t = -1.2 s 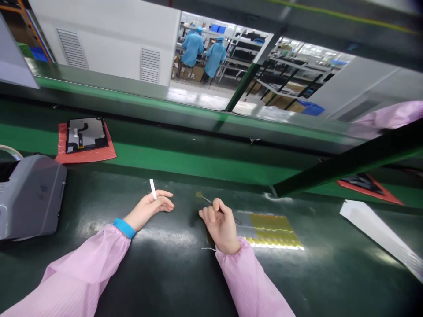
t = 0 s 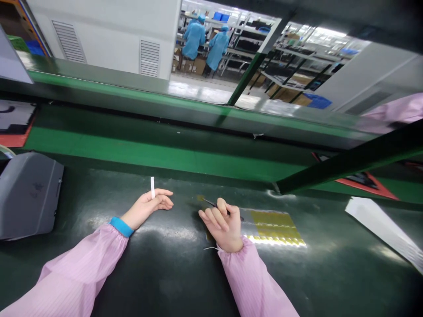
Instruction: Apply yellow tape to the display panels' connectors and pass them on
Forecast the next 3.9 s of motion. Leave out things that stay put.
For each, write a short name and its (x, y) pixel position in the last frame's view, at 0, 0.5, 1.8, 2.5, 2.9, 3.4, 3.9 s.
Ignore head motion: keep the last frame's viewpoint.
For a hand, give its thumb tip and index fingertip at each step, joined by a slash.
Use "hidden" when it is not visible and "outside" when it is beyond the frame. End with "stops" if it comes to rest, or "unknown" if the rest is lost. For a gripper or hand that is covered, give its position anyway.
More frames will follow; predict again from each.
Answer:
black tweezers: (223, 210) (218, 206) stops
left hand: (168, 196)/(171, 196) (172, 205)/(169, 205) (172, 204)/(167, 207) (174, 210)/(160, 205) stops

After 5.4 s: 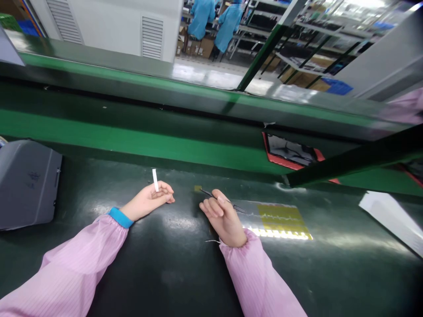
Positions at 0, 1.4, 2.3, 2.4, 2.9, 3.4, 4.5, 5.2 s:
black tweezers: (219, 200) (206, 220) (199, 224) (199, 225) (199, 227) (226, 195) (191, 176) (206, 215)
white tape strip: (155, 180) (161, 193) (159, 190) (159, 190) (160, 190) (157, 188) (139, 190) (139, 211)
small yellow tape piece: (198, 188) (197, 189) (193, 192) (193, 192) (192, 194) hidden (219, 161) (165, 212)
display panel with flex cable: (292, 151) (292, 151) (292, 151) (292, 151) (292, 151) (292, 151) (186, 150) (167, 182)
red bubble wrap bag: (296, 158) (296, 158) (296, 158) (296, 158) (296, 158) (296, 158) (176, 154) (159, 195)
left hand: (176, 198)/(171, 194) (185, 210)/(183, 207) (184, 208)/(175, 207) (183, 209)/(174, 207) (182, 208)/(175, 206) (181, 205)/(170, 207) (157, 192)/(161, 182) (147, 213)/(162, 205)
right hand: (215, 196)/(222, 204) (189, 212)/(182, 206) (187, 214)/(176, 200) (186, 215)/(175, 200) (187, 218)/(176, 203) (217, 186)/(211, 181) (190, 175)/(192, 173) (208, 204)/(196, 208)

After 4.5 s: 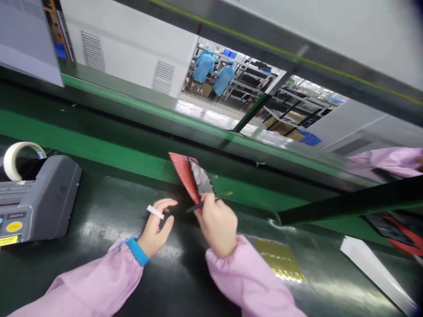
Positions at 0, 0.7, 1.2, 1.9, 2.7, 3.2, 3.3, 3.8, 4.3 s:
black tweezers: (202, 204) (217, 245) (208, 244) (206, 252) (206, 253) (216, 248) (221, 247) (221, 266) (208, 215)
white tape strip: (155, 212) (154, 234) (154, 251) (160, 256) (168, 256) (172, 259) (174, 263) (189, 304) (187, 215)
small yellow tape piece: (228, 194) (176, 237) (182, 234) (179, 239) stops
display panel with flex cable: (202, 181) (182, 208) (184, 206) (182, 210) stops
red bubble wrap bag: (190, 181) (171, 219) (171, 216) (169, 220) stops
left hand: (174, 216)/(176, 206) (161, 237)/(178, 230) (171, 244)/(181, 232) (167, 242)/(180, 235) (166, 237)/(178, 242) (167, 240)/(179, 243) (168, 244)/(180, 243) (192, 299)/(190, 289) (174, 244)/(179, 228)
right hand: (201, 203)/(203, 201) (219, 235)/(207, 237) (209, 241)/(205, 244) (200, 250)/(204, 251) (198, 251)/(203, 251) (211, 242)/(214, 249) (217, 240)/(219, 246) (189, 286)/(200, 301) (190, 214)/(205, 216)

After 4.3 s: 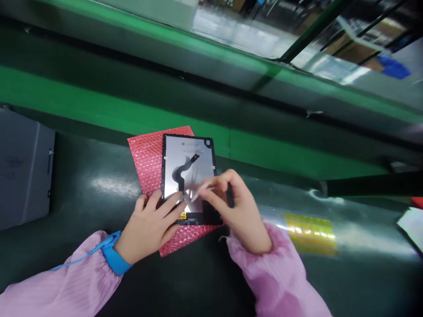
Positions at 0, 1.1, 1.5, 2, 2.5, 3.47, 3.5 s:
black tweezers: (229, 194) (195, 170) (217, 139) (323, 251) (298, 237) (289, 230) (289, 231)
white tape strip: (197, 193) (173, 174) (176, 169) hidden hidden hidden hidden
small yellow tape piece: (182, 216) (182, 216) (182, 216) (204, 153) (196, 122) stops
display panel with flex cable: (190, 179) (190, 179) (190, 179) (206, 129) (185, 100) stops
red bubble wrap bag: (174, 188) (174, 188) (174, 188) (190, 137) (169, 112) stops
left hand: (179, 221)/(186, 203) (182, 218)/(185, 207) (180, 230)/(188, 207) (205, 158)/(204, 139) (227, 235)/(239, 221) (225, 230)/(235, 221) (224, 229)/(235, 221)
right hand: (201, 191)/(224, 194) (174, 173)/(192, 170) (184, 147)/(202, 152) (338, 251)/(301, 248) (280, 223)/(274, 222) (274, 216)/(272, 223) (273, 217)/(272, 224)

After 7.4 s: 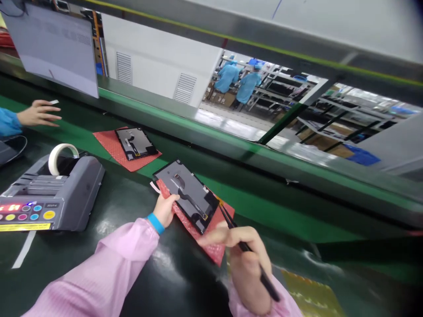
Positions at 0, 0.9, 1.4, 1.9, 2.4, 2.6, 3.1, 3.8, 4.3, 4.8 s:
black tweezers: (249, 252) (221, 251) (221, 253) stops
display panel with flex cable: (187, 194) (194, 217) stops
red bubble wrap bag: (202, 225) (188, 248) stops
white tape strip: (155, 187) (162, 253) (166, 265) (163, 262) (164, 263) (165, 264) (176, 267) (178, 266) (174, 269) (175, 269)
small yellow tape piece: (219, 200) (190, 242) (191, 242) (191, 243) (191, 243) (191, 243) (192, 245) (192, 245) stops
left hand: (182, 190)/(183, 187) (173, 233)/(188, 225) (179, 245)/(193, 239) (180, 242)/(191, 243) (179, 242)/(192, 242) (179, 244)/(193, 243) (182, 252)/(193, 247) (184, 248)/(192, 246) (181, 250)/(185, 247) (180, 248)/(186, 247)
right hand: (238, 244)/(222, 244) (212, 243)/(216, 254) (211, 246)/(216, 256) stops

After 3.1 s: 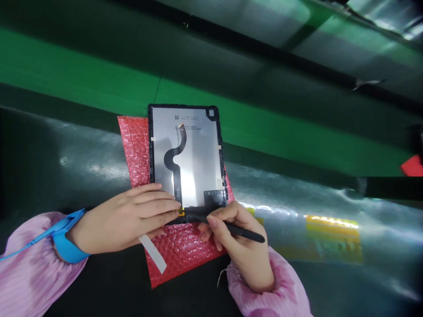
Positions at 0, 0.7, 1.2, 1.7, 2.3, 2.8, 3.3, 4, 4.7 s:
black tweezers: (226, 226) (225, 225) (226, 225) (226, 224) (228, 219) (261, 221) outside (202, 202) (186, 162)
white tape strip: (153, 254) (156, 253) (150, 255) (153, 253) (163, 247) (127, 190) outside (156, 211) (162, 169)
left hand: (164, 227)/(181, 218) (166, 224)/(179, 216) (163, 222)/(170, 217) (162, 219)/(171, 217) (159, 217)/(183, 210) (140, 183)/(155, 177) (188, 299)/(192, 296) (152, 205)/(170, 204) (143, 178)/(164, 177)
right hand: (207, 218)/(215, 227) (207, 216)/(215, 226) (206, 218)/(215, 224) (206, 217)/(214, 223) (217, 210)/(223, 221) (273, 220)/(243, 204) unknown

